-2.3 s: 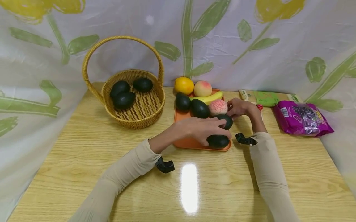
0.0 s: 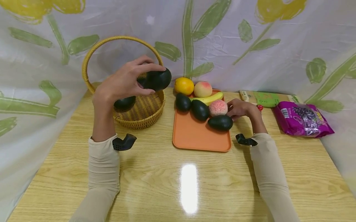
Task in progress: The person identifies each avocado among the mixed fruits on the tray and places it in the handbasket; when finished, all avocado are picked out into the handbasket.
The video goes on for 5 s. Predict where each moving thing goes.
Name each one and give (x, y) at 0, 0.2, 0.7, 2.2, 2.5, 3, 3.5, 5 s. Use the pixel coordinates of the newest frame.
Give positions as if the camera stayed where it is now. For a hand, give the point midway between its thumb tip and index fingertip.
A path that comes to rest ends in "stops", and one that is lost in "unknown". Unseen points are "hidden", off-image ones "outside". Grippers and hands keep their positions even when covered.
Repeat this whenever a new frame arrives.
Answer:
dark green avocado: (158, 79) (155, 80) (151, 84) (150, 94) (149, 94) (149, 95) (149, 97) hidden
left hand: (156, 83) (154, 83) (151, 87) (149, 94) (149, 94) (149, 93) (149, 93) (174, 99)

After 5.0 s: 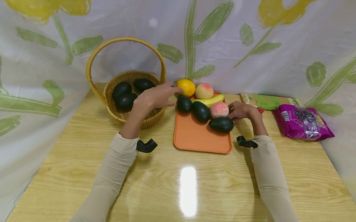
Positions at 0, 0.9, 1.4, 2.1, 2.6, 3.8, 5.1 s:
dark green avocado: (184, 104) (185, 106) (185, 107) (185, 108) (187, 108) (188, 103) (178, 90)
left hand: (176, 100) (185, 109) (185, 110) (185, 113) (187, 113) (188, 104) (180, 92)

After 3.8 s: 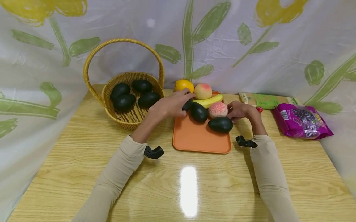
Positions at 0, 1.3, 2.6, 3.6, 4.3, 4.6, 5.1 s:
dark green avocado: (186, 104) (176, 90) (129, 113) stops
left hand: (186, 104) (178, 93) (132, 112) (132, 109) (137, 104) (141, 102) (154, 95)

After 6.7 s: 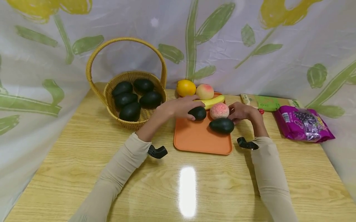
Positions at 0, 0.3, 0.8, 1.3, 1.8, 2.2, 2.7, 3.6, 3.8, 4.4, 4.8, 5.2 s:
dark green avocado: (196, 113) (197, 113) (196, 113) (196, 113) (196, 113) (196, 113) (196, 109) (183, 95) (174, 91) (154, 92) (154, 99) (154, 105)
left hand: (195, 114) (196, 116) (194, 116) (193, 115) (193, 116) (194, 116) (195, 110) (183, 97) (174, 94) (154, 94) (153, 101) (154, 106)

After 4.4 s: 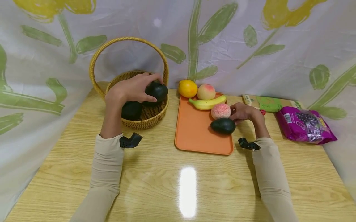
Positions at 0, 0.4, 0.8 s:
dark green avocado: (156, 92) (156, 99) (155, 104)
left hand: (156, 94) (155, 100) (156, 105)

